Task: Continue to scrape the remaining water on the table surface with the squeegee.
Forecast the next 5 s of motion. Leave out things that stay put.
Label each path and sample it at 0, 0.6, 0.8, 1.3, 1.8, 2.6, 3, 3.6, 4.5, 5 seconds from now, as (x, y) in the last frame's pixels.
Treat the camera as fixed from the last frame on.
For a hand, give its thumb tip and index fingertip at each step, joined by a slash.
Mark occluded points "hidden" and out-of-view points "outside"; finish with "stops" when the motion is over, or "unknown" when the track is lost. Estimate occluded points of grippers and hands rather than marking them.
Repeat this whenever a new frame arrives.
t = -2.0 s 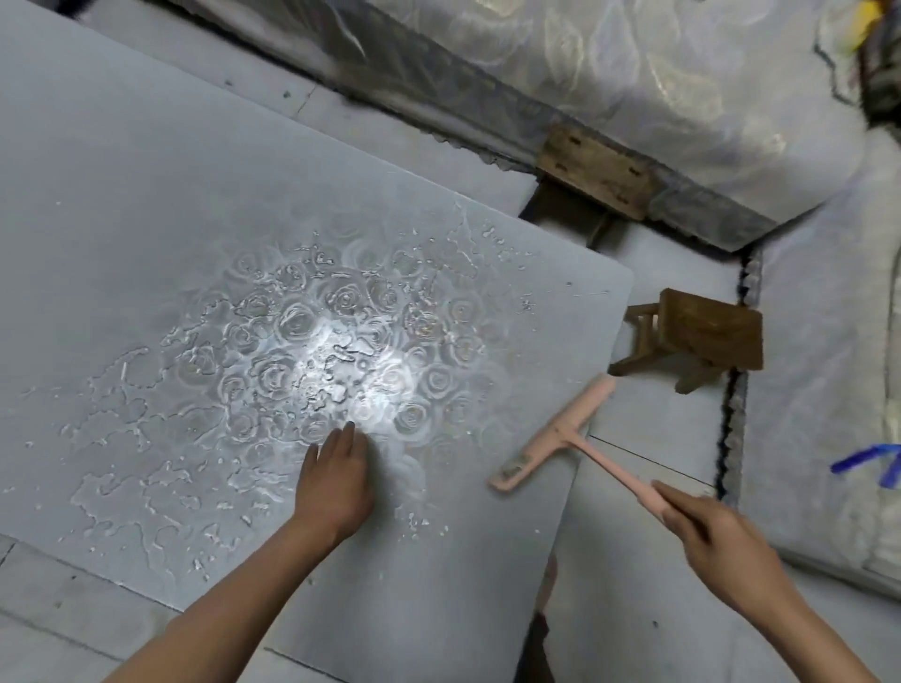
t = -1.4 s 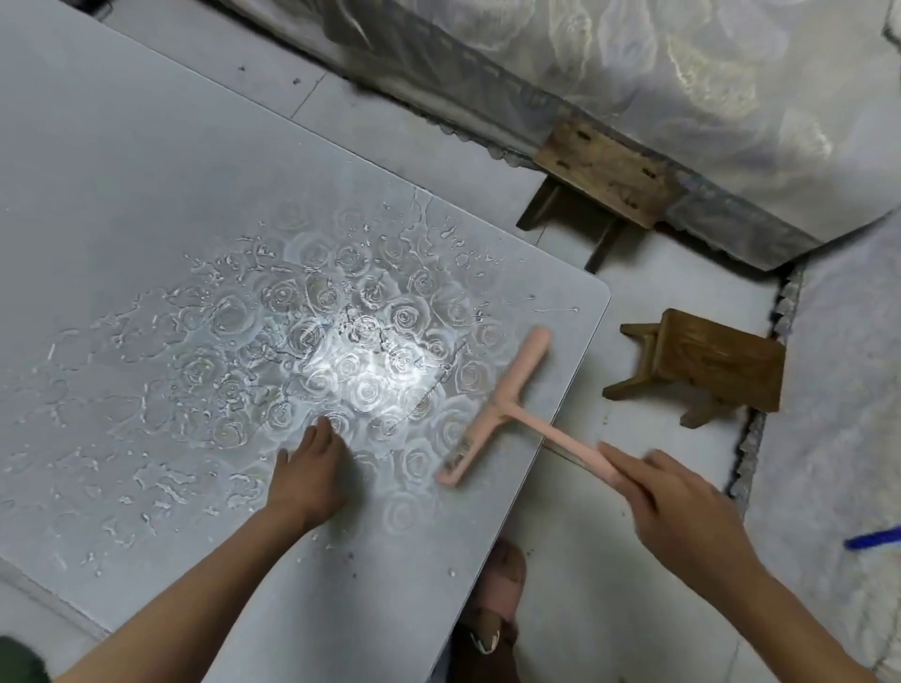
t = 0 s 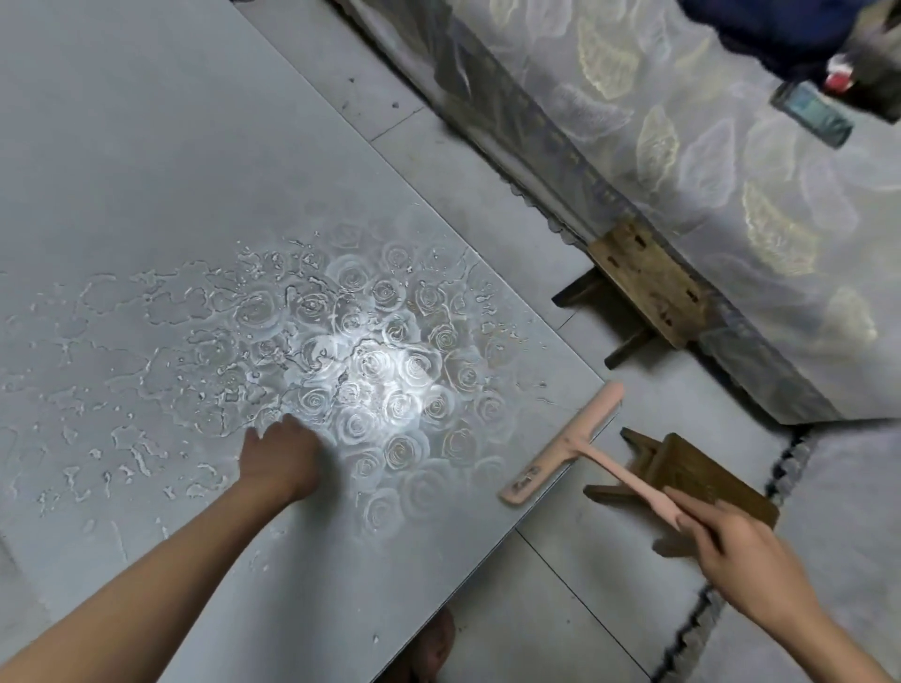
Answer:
pink squeegee: (574, 445) (555, 406) (466, 352) (501, 331) (492, 265) (320, 295) (341, 294) (303, 324) (169, 337) (332, 451)
left hand: (303, 459)/(305, 427) (363, 419)/(375, 374) (357, 414)/(374, 367) (314, 435)/(312, 408) (329, 428)/(313, 420) (287, 457)/(269, 426) (245, 483)/(226, 454) (198, 528)/(176, 491) (176, 533)/(166, 497) (201, 603)/(192, 559)
right hand: (675, 516)/(655, 486) (655, 459)/(635, 430) (560, 403)/(536, 368) (582, 392)/(557, 354) (573, 265)/(546, 256) (388, 276)/(361, 278) (420, 279)/(384, 274) (385, 330)/(349, 320) (246, 376)/(229, 353) (412, 498)/(382, 463)

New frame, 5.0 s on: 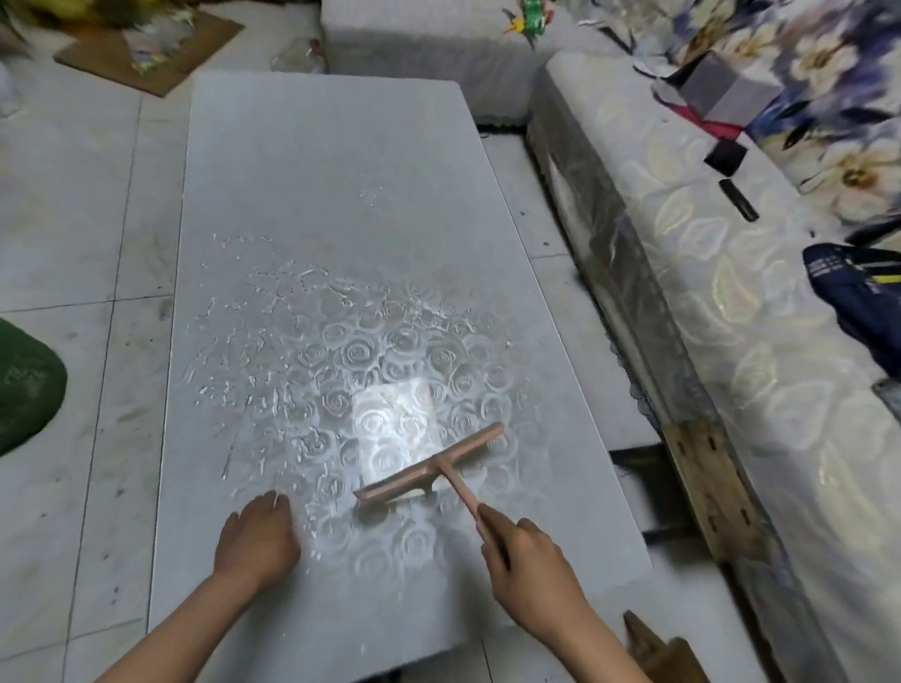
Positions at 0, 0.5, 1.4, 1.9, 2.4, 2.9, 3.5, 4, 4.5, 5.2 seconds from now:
pink squeegee: (442, 465) (432, 619) (309, 549) (221, 523) (139, 519) (266, 580) (231, 492) (225, 481) (353, 438) (388, 381)
left hand: (280, 526)/(282, 491) (222, 676)/(223, 618) (145, 663)/(143, 607) (148, 665)/(135, 667) outside/(121, 656) (135, 663)/(166, 630) (129, 616)/(167, 586) (112, 582)/(137, 570) (193, 529)/(192, 501) (222, 514)/(230, 476)
right hand: (484, 530)/(470, 493) outside/(464, 655) (340, 644)/(334, 586) (249, 597)/(231, 535) (160, 602)/(159, 542) outside/(287, 619) (256, 560)/(252, 509) (243, 557)/(238, 505) (395, 506)/(379, 456) (439, 411)/(408, 380)

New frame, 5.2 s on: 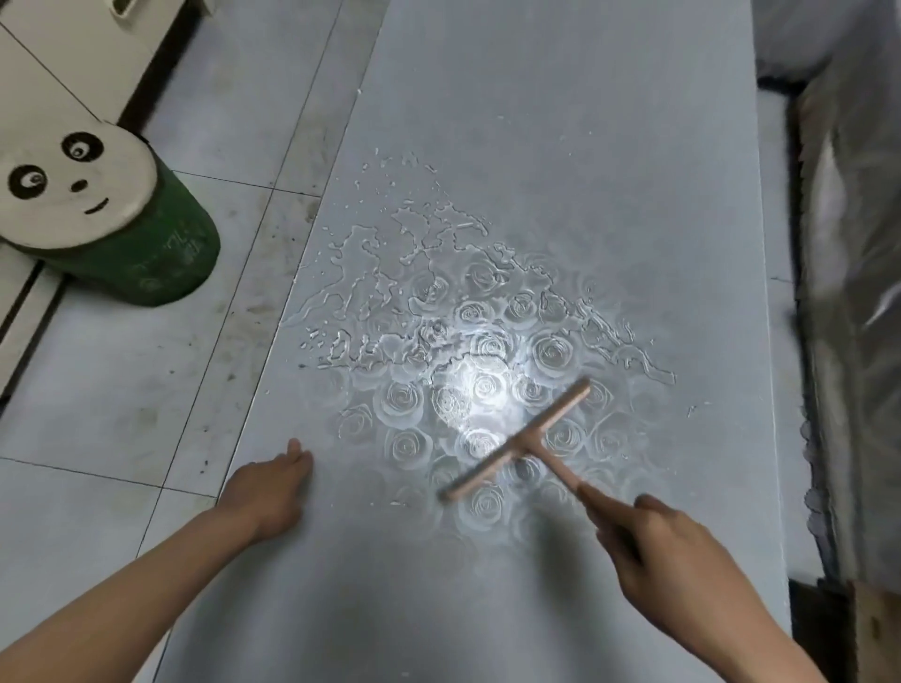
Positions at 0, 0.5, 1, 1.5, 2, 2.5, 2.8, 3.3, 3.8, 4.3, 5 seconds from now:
pink squeegee: (529, 441) (481, 381) (610, 396) (676, 393) (659, 345) (601, 365) (682, 431) (777, 411) (791, 341) (592, 287) (582, 417)
left hand: (289, 493)/(311, 445) (300, 484)/(306, 454) (401, 439)/(395, 382) (382, 428)/(394, 381) (381, 425)/(398, 379) (384, 434)/(397, 384) (396, 423)/(395, 380) (521, 460)/(509, 414) (518, 449)/(507, 403) (500, 464)/(507, 405) (385, 477)/(390, 420)
right hand: (587, 517)/(561, 458) (539, 456)/(519, 412) (685, 489)/(665, 443) (802, 475)/(769, 426) (811, 374)/(757, 349) (724, 426)/(692, 385) (795, 513)/(757, 471) (888, 457)/(843, 424) (894, 369)/(856, 349) (674, 293)/(639, 282) (667, 501)/(640, 456)

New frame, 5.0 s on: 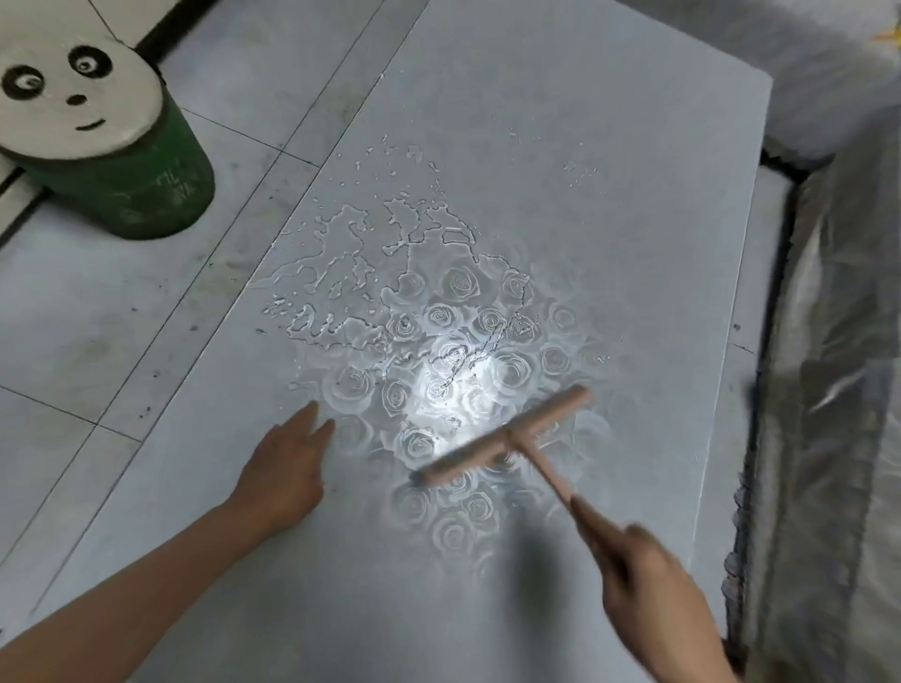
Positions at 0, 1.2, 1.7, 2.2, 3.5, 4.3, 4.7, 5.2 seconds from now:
pink squeegee: (517, 437) (304, 477) (216, 458) (196, 424) (547, 670) (608, 682) outside outside
left hand: (315, 457)/(334, 402) (126, 500)/(127, 445) (95, 509)/(136, 471) (59, 532)/(105, 522) (338, 637)/(347, 586) (386, 634)/(383, 566) (434, 675)/(464, 604) outside/(433, 625)
right hand: (576, 534)/(561, 486) (289, 591)/(319, 522) (190, 573)/(230, 509) (167, 501)/(189, 490) outside outside outside outside

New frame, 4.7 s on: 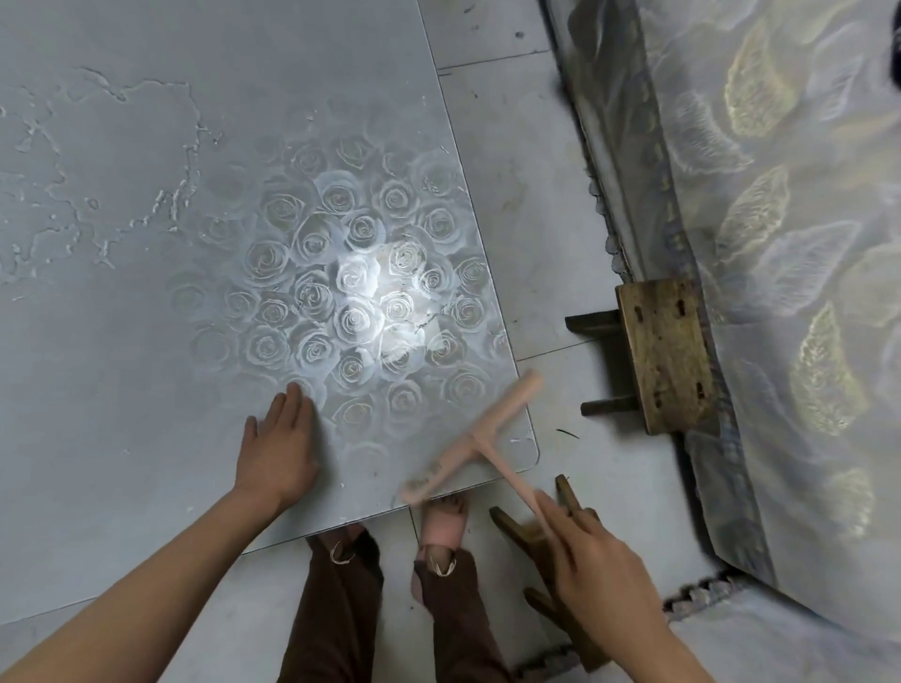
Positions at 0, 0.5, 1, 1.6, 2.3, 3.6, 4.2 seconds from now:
pink squeegee: (481, 439) (479, 478) (434, 478) (270, 450) (207, 497) outside outside
left hand: (303, 444)/(305, 387) (284, 484)/(285, 415) (239, 550)/(226, 485) (146, 604)/(141, 548) (82, 609)/(82, 548) outside outside
right hand: (544, 526)/(529, 479) (560, 586)/(537, 525) (512, 543)/(489, 495) (340, 512)/(319, 469) (269, 575)/(255, 524) (0, 527)/(5, 490) outside

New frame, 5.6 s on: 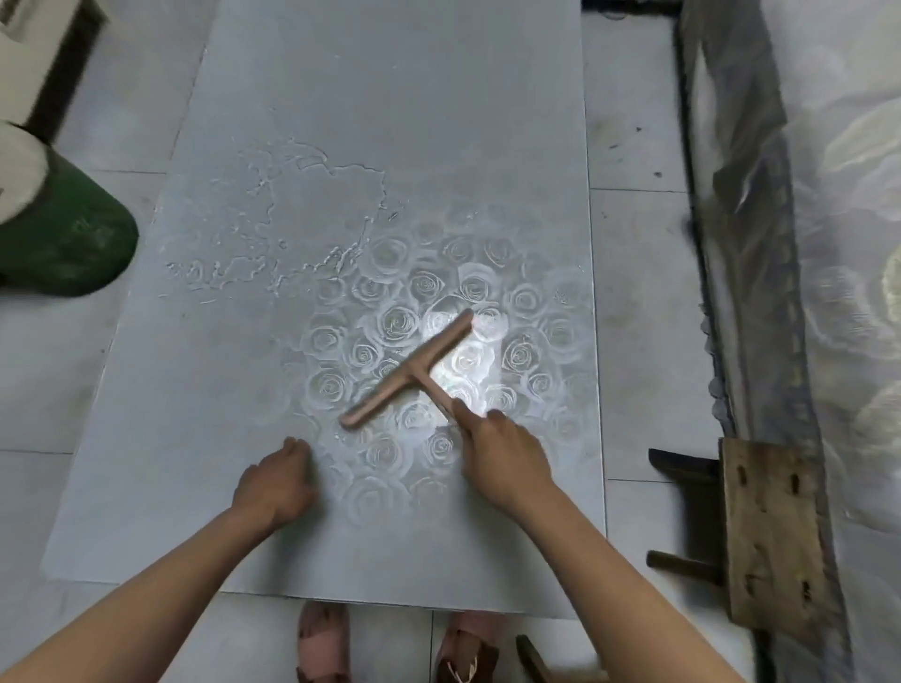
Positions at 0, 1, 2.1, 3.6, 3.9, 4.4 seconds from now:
pink squeegee: (417, 369) (336, 329) (527, 362) (447, 226) (379, 229) (322, 223)
left hand: (301, 482)/(299, 443) (214, 446)/(211, 410) (301, 343)/(305, 311) (319, 323)/(332, 290) (281, 356)/(267, 322) (178, 349)/(167, 316)
right hand: (470, 427)/(455, 390) (389, 380)/(371, 341) (593, 424)/(573, 387) (517, 235)/(490, 222) (441, 242)/(415, 230) (393, 242)/(374, 231)

